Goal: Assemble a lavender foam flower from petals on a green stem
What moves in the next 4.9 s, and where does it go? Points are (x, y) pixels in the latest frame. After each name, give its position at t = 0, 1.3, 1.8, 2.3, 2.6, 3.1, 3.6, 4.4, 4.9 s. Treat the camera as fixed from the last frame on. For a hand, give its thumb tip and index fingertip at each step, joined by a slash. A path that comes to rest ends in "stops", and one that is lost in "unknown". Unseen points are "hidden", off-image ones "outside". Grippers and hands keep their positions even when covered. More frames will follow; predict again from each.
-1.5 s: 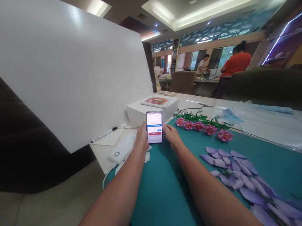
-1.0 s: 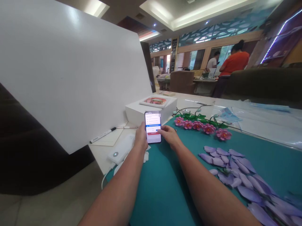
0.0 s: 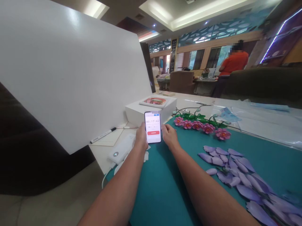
green stem assembly: hidden hidden hidden hidden hidden outside outside (294, 205) (268, 186)
left hand: (146, 122)/(150, 124) (142, 121)/(145, 122) (139, 123)/(142, 121) (158, 127)/(162, 125) (205, 151)/(205, 150) (232, 163)/(228, 165) (259, 179)/(254, 179) (286, 209)/(284, 208) (273, 194)/(271, 189)
right hand: (162, 124)/(159, 130) (165, 122)/(163, 119) (180, 123)/(176, 123) outside outside outside outside outside/(299, 208) outside

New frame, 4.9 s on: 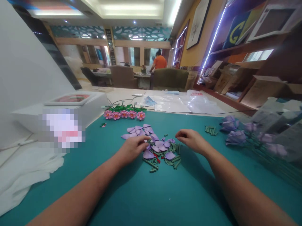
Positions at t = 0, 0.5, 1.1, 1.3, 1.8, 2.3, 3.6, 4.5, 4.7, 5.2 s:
green stem assembly: (148, 141) (146, 141) (147, 142) (148, 141) (150, 142) (153, 145) (154, 147) (155, 147) (154, 148) (150, 145)
left hand: (147, 144)/(151, 141) (145, 144)/(148, 142) (145, 145)/(149, 143) (146, 145)/(150, 144) (148, 145)/(151, 145) (150, 147)/(153, 148) (153, 149)/(155, 151) (153, 149)/(155, 150) (152, 149)/(154, 150) (149, 148)/(152, 147)
right hand: (179, 138)/(176, 139) (171, 146)/(167, 148) (159, 158)/(161, 160) (160, 156)/(160, 160) (161, 152)/(160, 154) (157, 145)/(155, 146) (158, 146)/(157, 150) (157, 146)/(157, 149) (160, 149)/(159, 151) (168, 150)/(165, 153)

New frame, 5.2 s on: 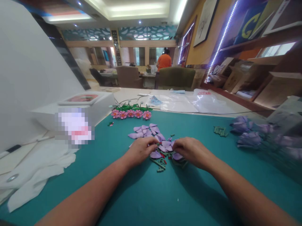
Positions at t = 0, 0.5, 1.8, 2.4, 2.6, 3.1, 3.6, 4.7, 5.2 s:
long green stem segment: (158, 164) (157, 163) (165, 140) (164, 142) (163, 142) (163, 142) (163, 142) (164, 141) (165, 139)
right hand: (176, 150)/(172, 153) (163, 162)/(163, 165) (168, 139)/(168, 139) (167, 140)/(168, 141) (166, 140)/(167, 142) (166, 141)/(167, 143) (166, 142)/(167, 143) (169, 141)/(171, 143) (170, 141)/(167, 142)

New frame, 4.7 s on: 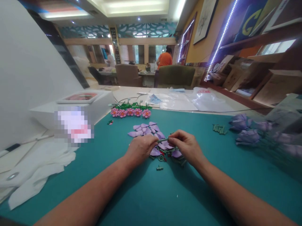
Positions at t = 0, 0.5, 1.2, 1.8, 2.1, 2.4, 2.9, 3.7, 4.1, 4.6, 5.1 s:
green stem assembly: (159, 141) (161, 140) (160, 138) (150, 128) (157, 138) (160, 141) stops
small green stem connector: hidden hidden hidden (163, 153) (164, 148) (163, 141) (163, 141) (162, 143) (163, 142) (163, 142) hidden
left hand: (157, 143)/(158, 144) (158, 143)/(155, 147) (157, 142)/(155, 147) (147, 132)/(148, 132) (157, 140)/(158, 143) (159, 144)/(159, 147) (160, 145)/(160, 150) (162, 145)/(160, 151) (161, 145)/(158, 151) (162, 144)/(159, 152) (160, 143)/(159, 149)
right hand: (168, 139)/(170, 141) (169, 139)/(167, 140) (166, 156)/(166, 158) (167, 155)/(166, 158) (165, 148)/(165, 148) (163, 142)/(165, 141) (163, 141)/(166, 142) (163, 143)/(165, 143) (163, 142)/(164, 142) (162, 142)/(165, 146) (165, 141)/(165, 146)

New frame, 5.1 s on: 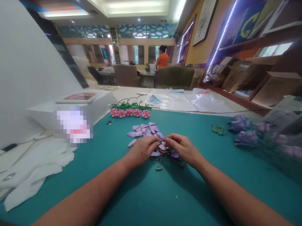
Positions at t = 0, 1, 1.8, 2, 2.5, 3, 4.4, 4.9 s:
green stem segment: hidden hidden (183, 161) (180, 157) (171, 151) (165, 141) (164, 143) (164, 144)
left hand: (160, 143)/(158, 150) (156, 145)/(161, 142) (157, 143)/(161, 140) (158, 144)/(161, 140) (156, 145)/(160, 141) (158, 145)/(161, 144) (158, 147)/(158, 152) (159, 147)/(159, 151)
right hand: (164, 141)/(164, 146) (171, 153)/(170, 156) (191, 157)/(186, 162) (189, 160)/(184, 164) (176, 151)/(171, 150) (167, 140)/(167, 140) (168, 143)/(163, 144) (168, 144)/(163, 145)

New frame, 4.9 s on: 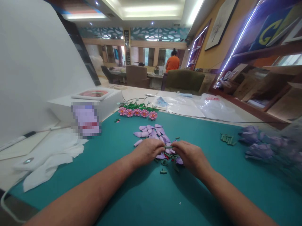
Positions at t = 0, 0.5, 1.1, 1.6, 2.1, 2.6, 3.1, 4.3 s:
left hand: (165, 149)/(165, 153) (165, 148)/(166, 151) (166, 147)/(164, 151) (162, 145)/(166, 145) (159, 146)/(164, 146) (160, 147)/(165, 147) (163, 147)/(166, 147) (165, 147)/(165, 150)
right hand: (174, 148)/(169, 148) (174, 147)/(170, 146) (175, 145)/(172, 147) (184, 164)/(180, 163) (176, 155)/(174, 157) (177, 160)/(174, 160) (175, 157)/(174, 160) (169, 147)/(169, 148)

